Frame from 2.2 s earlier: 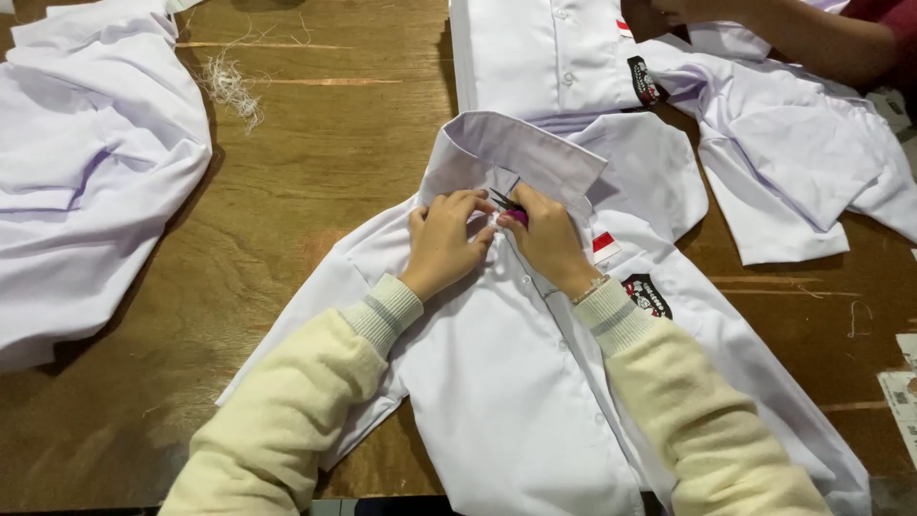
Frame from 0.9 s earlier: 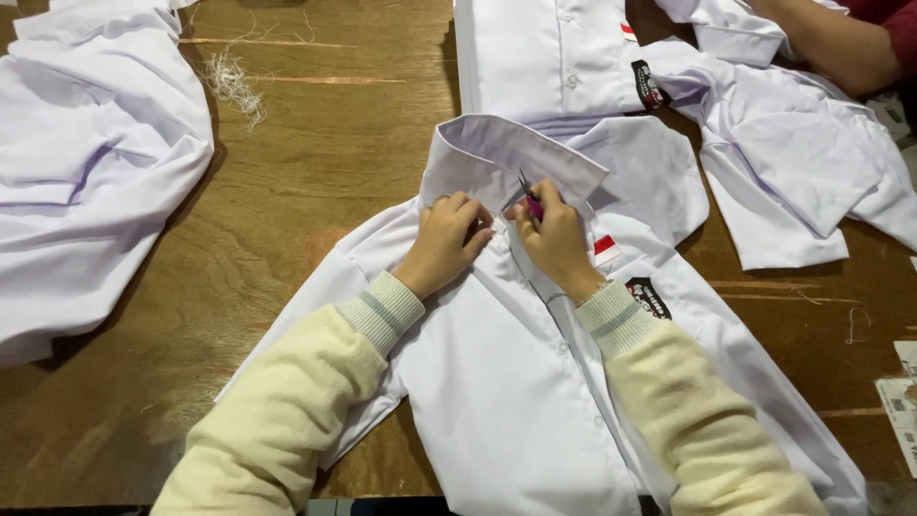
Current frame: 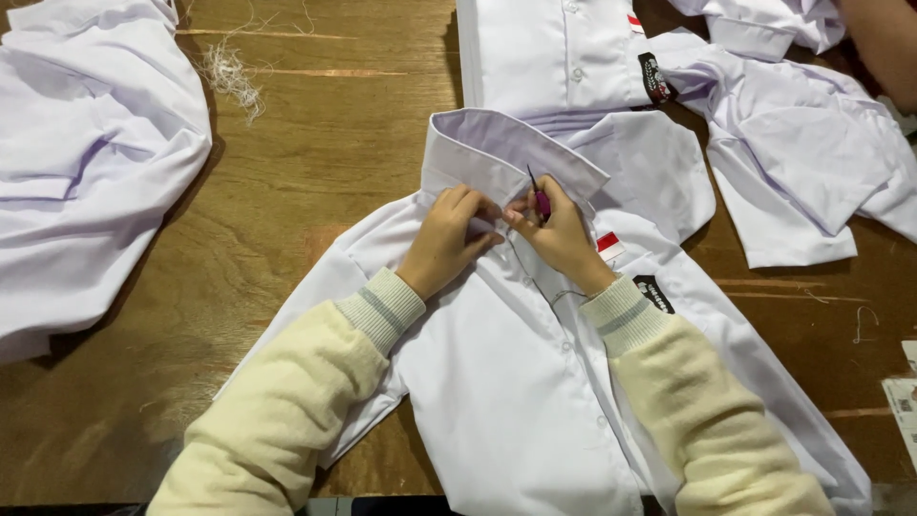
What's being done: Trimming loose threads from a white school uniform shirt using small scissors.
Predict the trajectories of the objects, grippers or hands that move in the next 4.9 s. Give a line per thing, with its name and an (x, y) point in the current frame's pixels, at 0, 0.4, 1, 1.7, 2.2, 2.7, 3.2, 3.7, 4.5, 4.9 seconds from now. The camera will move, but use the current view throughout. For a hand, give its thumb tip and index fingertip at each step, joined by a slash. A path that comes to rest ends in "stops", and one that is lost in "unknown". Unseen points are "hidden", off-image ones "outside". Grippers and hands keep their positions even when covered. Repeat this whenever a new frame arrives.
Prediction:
left hand: (503, 237)/(495, 216) (508, 227)/(498, 214) (502, 222)/(497, 218) (483, 206)/(485, 205) (485, 210)/(485, 206) (486, 213)/(487, 208) (480, 217)/(490, 208) (501, 231)/(499, 215) stops
right hand: (505, 212)/(527, 207) (504, 212)/(536, 209) (505, 214)/(535, 207) (503, 215)/(527, 204) (507, 232)/(524, 206) (510, 224)/(533, 203) (507, 232)/(523, 207) (516, 222)/(535, 202) (506, 224)/(529, 220) (516, 219)/(532, 201)

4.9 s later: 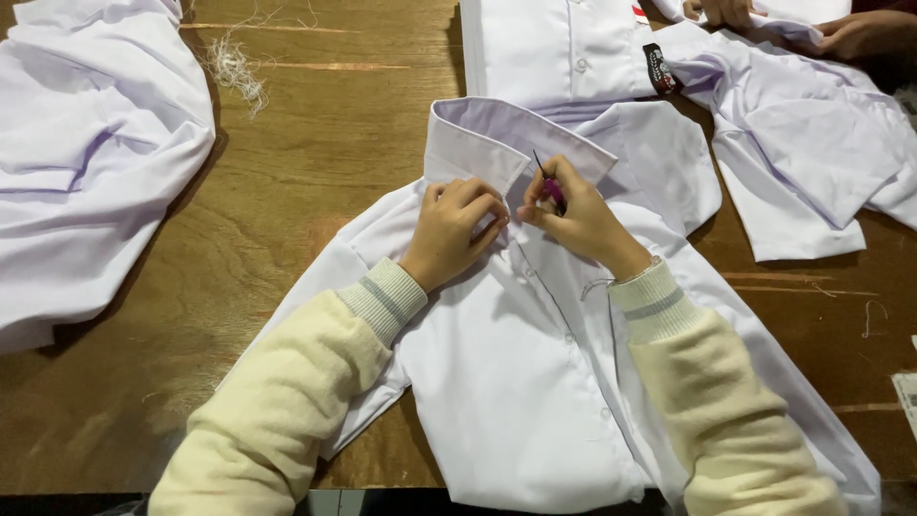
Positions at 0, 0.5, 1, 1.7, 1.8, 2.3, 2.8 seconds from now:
purple and black thread snips: (552, 188) (556, 211) (534, 222) (529, 222) (529, 223) (528, 222) (560, 195)
left hand: (502, 220)/(498, 220) (501, 224)/(497, 220) (504, 222)/(497, 219) (502, 223)/(497, 218) (502, 221)/(496, 219) (503, 221)/(495, 218) (497, 204)/(490, 201)
right hand: (520, 211)/(536, 193) (538, 229)/(536, 199) (527, 236)/(527, 220) (522, 231)/(529, 221) (522, 232)/(527, 220) (524, 232)/(525, 221) (537, 203)/(536, 199)

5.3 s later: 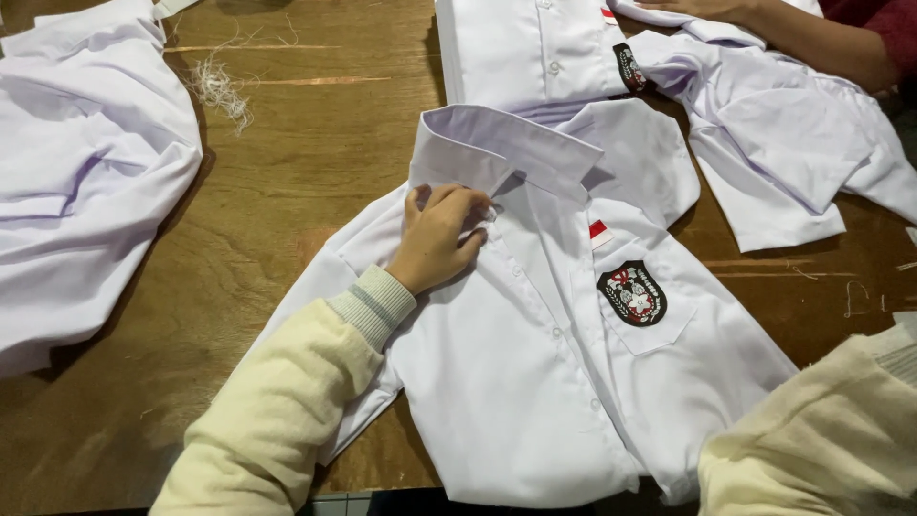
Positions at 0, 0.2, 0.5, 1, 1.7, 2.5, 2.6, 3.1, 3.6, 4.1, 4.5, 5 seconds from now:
purple and black thread snips: hidden (870, 135) (581, 183) (501, 214) (512, 200) (507, 221) (513, 224) (535, 219) (559, 210) (508, 255) (509, 246) (531, 239)
left hand: (480, 235)/(488, 205) (488, 243)/(486, 198) (493, 245)/(484, 198) (500, 251)/(479, 177) (501, 234)/(477, 158) (476, 203)/(465, 153) (475, 199)/(465, 149) (479, 224)/(482, 201) (511, 275)/(490, 242) (509, 285)/(487, 228) (506, 275)/(488, 238) (499, 256)/(500, 239)

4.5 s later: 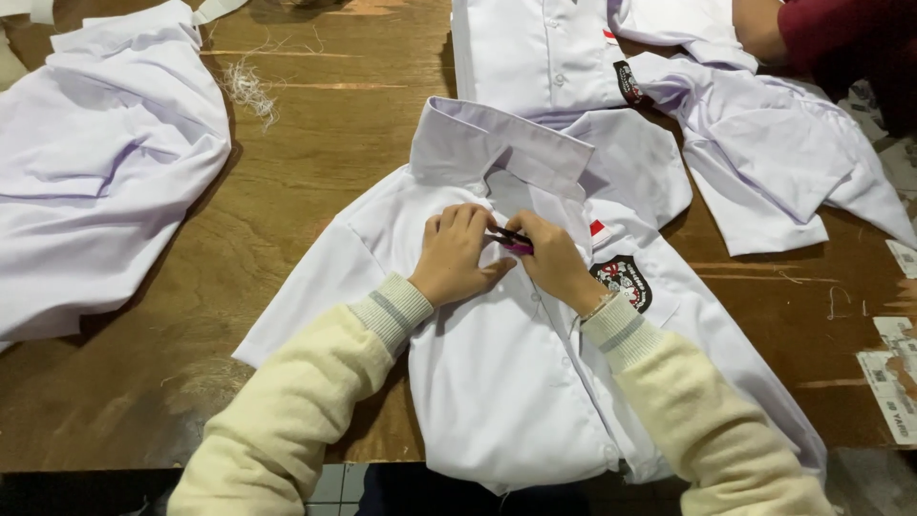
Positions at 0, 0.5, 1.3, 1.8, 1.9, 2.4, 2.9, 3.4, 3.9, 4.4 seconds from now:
purple and black thread snips: (512, 241) (532, 233) (546, 218) (547, 235) (547, 238) (531, 249) (525, 250) (527, 250) (528, 250) (562, 219)
left hand: (508, 268)/(492, 232) (501, 249)/(503, 233) (498, 241)/(500, 238) (501, 241)/(500, 238) (501, 241)/(500, 238) (499, 243)/(501, 238) (499, 243)/(499, 236) (497, 245)/(499, 240) (497, 245)/(500, 240) (509, 238)/(510, 236)
right hand: (515, 243)/(510, 233) (512, 234)/(516, 231) (525, 223)/(539, 205) (531, 250)/(535, 221) (533, 253)/(534, 224) (523, 262)/(525, 241) (522, 259)/(522, 242) (523, 258)/(524, 244) (525, 259)/(523, 246) (534, 231)/(544, 223)

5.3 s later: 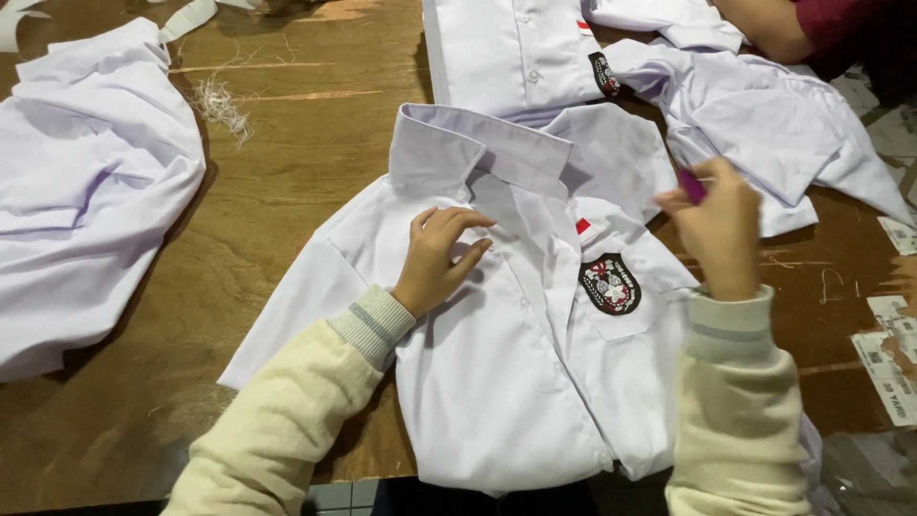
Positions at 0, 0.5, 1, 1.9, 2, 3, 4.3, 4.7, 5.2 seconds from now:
purple and black thread snips: (689, 183) (868, 214) (830, 203) (551, 259) (545, 265) (536, 273) (572, 262) (574, 274) (562, 287)
left hand: (488, 241)/(491, 225) (485, 239)/(488, 228) (472, 242)/(481, 235) (493, 267)/(496, 224) (493, 267)/(496, 224) (499, 275)/(507, 242) (525, 300)/(524, 300) (521, 305)/(520, 303) (517, 294)/(518, 288)
right hand: (653, 204)/(683, 184) (821, 219)/(865, 224) (795, 202)/(834, 205) (531, 266)/(527, 254) (529, 271)/(525, 258) (518, 293)/(523, 280) (561, 271)/(560, 260) (560, 292)/(559, 271) (549, 305)/(546, 284)

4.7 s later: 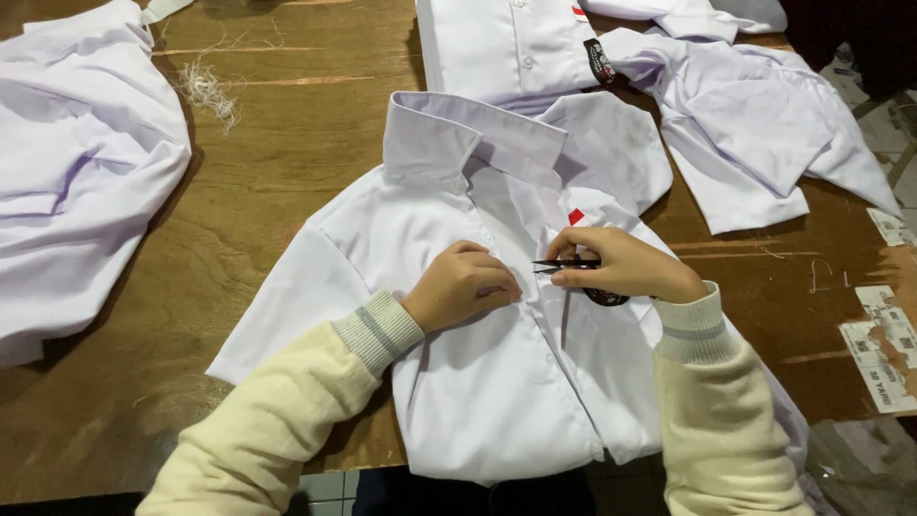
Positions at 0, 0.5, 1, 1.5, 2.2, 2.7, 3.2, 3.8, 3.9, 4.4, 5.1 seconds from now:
purple and black thread snips: (569, 265) (557, 278) (542, 286) (541, 288) (541, 288) (541, 286) (568, 232) (559, 233) (577, 224) (883, 213) (902, 223)
left hand: (515, 297)/(514, 294) (511, 286)/(512, 280) (510, 283)/(510, 277) (512, 283)/(510, 279) (512, 286)/(510, 281) (512, 286)/(510, 282) (508, 258)/(508, 258) (508, 256)/(509, 254) (504, 249)/(506, 244) (470, 255)/(490, 262) (471, 270)/(490, 277)
right hand: (554, 283)/(553, 263) (543, 297)/(540, 276) (535, 300)/(533, 286) (532, 303)/(534, 289) (533, 303)/(534, 290) (533, 300)/(536, 290) (533, 262)/(530, 232) (516, 265)/(524, 241) (534, 251)/(543, 229) (820, 206)/(850, 213) (861, 212)/(871, 220)

